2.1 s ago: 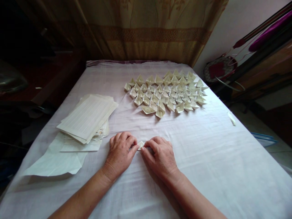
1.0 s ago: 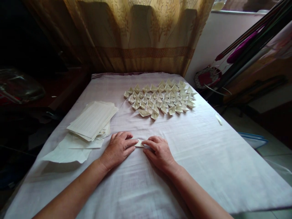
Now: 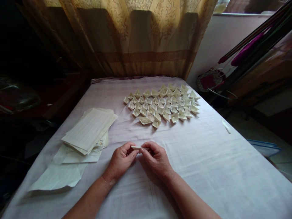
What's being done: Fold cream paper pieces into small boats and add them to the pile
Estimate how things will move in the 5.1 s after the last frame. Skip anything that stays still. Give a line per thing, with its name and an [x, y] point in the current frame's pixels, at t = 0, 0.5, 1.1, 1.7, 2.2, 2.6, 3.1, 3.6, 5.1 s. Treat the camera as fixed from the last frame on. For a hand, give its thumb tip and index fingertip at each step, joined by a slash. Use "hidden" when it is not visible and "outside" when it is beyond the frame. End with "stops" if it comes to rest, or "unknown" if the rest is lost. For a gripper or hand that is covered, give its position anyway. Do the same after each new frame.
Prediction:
left hand: [140, 151]/[138, 152] [137, 149]/[138, 154] [138, 152]/[138, 155] [135, 149]/[132, 153] [138, 152]/[142, 150] [139, 156]/[143, 148] [139, 154]/[141, 144] [137, 150]/[141, 146] [137, 155]/[141, 152]
right hand: [142, 149]/[142, 151] [141, 151]/[141, 155] [142, 150]/[142, 154] [144, 148]/[144, 151] [144, 149]/[143, 146] [144, 151]/[143, 144] [145, 151]/[141, 143] [146, 150]/[140, 144] [147, 152]/[141, 152]

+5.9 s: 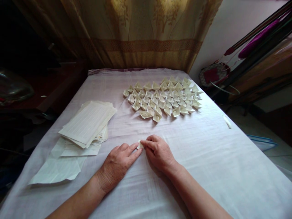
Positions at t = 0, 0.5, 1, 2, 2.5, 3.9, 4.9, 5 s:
small cream folded paper boat: [140, 145] [140, 145] [139, 147] [140, 146] [139, 145] [139, 151] stops
left hand: [132, 154]/[141, 150] [132, 156]/[141, 150] [131, 156]/[142, 149] [131, 156]/[139, 152] [133, 155]/[139, 153] [137, 146]/[138, 149] stops
right hand: [146, 146]/[139, 143] [147, 148]/[141, 147] [145, 148]/[142, 146] [146, 154]/[140, 150] [145, 156]/[141, 153] [142, 147]/[142, 150] stops

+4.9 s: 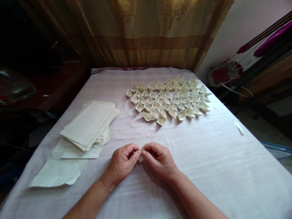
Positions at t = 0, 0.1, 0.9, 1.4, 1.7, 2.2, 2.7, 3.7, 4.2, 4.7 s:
small cream folded paper boat: [141, 156] [141, 156] [143, 154] [142, 149] [145, 144] [145, 146] [143, 147] [140, 146] [142, 145] [140, 147]
left hand: [140, 151]/[141, 156] [140, 152]/[141, 156] [138, 150]/[138, 141] [134, 146]/[134, 148] [134, 145]/[136, 140] [139, 149]/[144, 147] [139, 150]/[143, 149] [139, 145]/[135, 147] [135, 143]/[136, 145] [139, 145]/[137, 146]
right hand: [144, 153]/[143, 155] [144, 152]/[143, 156] [146, 149]/[145, 152] [150, 144]/[149, 148] [154, 142]/[153, 143] [153, 144]/[147, 144] [145, 153]/[146, 147] [147, 143]/[146, 145] [149, 143]/[146, 145] [144, 144]/[146, 146]

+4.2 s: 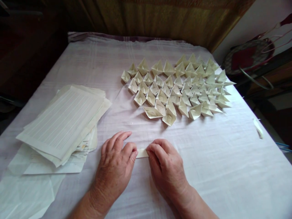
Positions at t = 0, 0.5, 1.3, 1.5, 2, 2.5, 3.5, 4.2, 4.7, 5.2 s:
small cream folded paper boat: [142, 153] [139, 157] [139, 162] [139, 158] [137, 159] [143, 160] [142, 161] [145, 169] [143, 166] [144, 165]
left hand: [133, 150]/[134, 151] [138, 152]/[135, 152] [136, 149]/[134, 147] [131, 147]/[133, 145] [122, 147]/[124, 146] [136, 170]/[138, 147] [134, 158]/[137, 147] [135, 163]/[139, 164] [139, 166]/[141, 164] [140, 167]/[142, 166]
right hand: [151, 150]/[147, 152] [145, 150]/[147, 152] [147, 164]/[141, 150] [145, 167]/[139, 151] [144, 169]/[140, 150] [141, 179]/[143, 150] [151, 167]/[149, 147] [147, 159]/[143, 154] [149, 156]/[145, 160] [150, 154]/[144, 155]

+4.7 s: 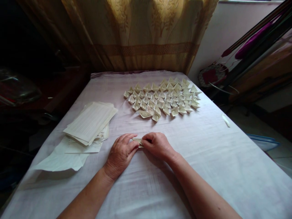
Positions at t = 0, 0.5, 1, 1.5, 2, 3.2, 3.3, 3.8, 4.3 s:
small cream folded paper boat: [139, 143] [139, 143] [141, 142] [141, 140] [167, 119] [198, 113] stops
left hand: [137, 147]/[138, 146] [138, 146]/[139, 148] [136, 147]/[139, 147] [132, 146]/[134, 133] [127, 140]/[130, 132] [129, 141]/[132, 138] [129, 141]/[132, 138] [129, 141]/[132, 137] [107, 130]/[107, 124]
right hand: [144, 142]/[142, 146] [145, 141]/[141, 143] [147, 137]/[144, 140] [146, 144]/[146, 145] [172, 124]/[169, 124] [200, 114]/[198, 112] [200, 113]/[198, 112] [201, 117]/[201, 111] [188, 123]/[186, 119]

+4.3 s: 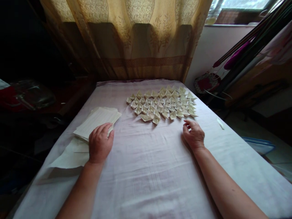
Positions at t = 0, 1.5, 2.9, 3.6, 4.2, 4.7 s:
small cream paper sheet: hidden [101, 122] [133, 135] [141, 145] [141, 143] [140, 141]
large lined paper sheet: [96, 122] [87, 116] [96, 125] stops
left hand: [113, 131]/[113, 126] [81, 129]/[82, 128] [134, 148]/[134, 142] [128, 152]/[134, 155] [136, 153]/[139, 150] [140, 152]/[144, 142]
right hand: [185, 125]/[183, 121] [113, 125]/[114, 126] [145, 144]/[144, 146] [157, 143]/[149, 140] [152, 144]/[151, 148] [150, 139]/[149, 140]

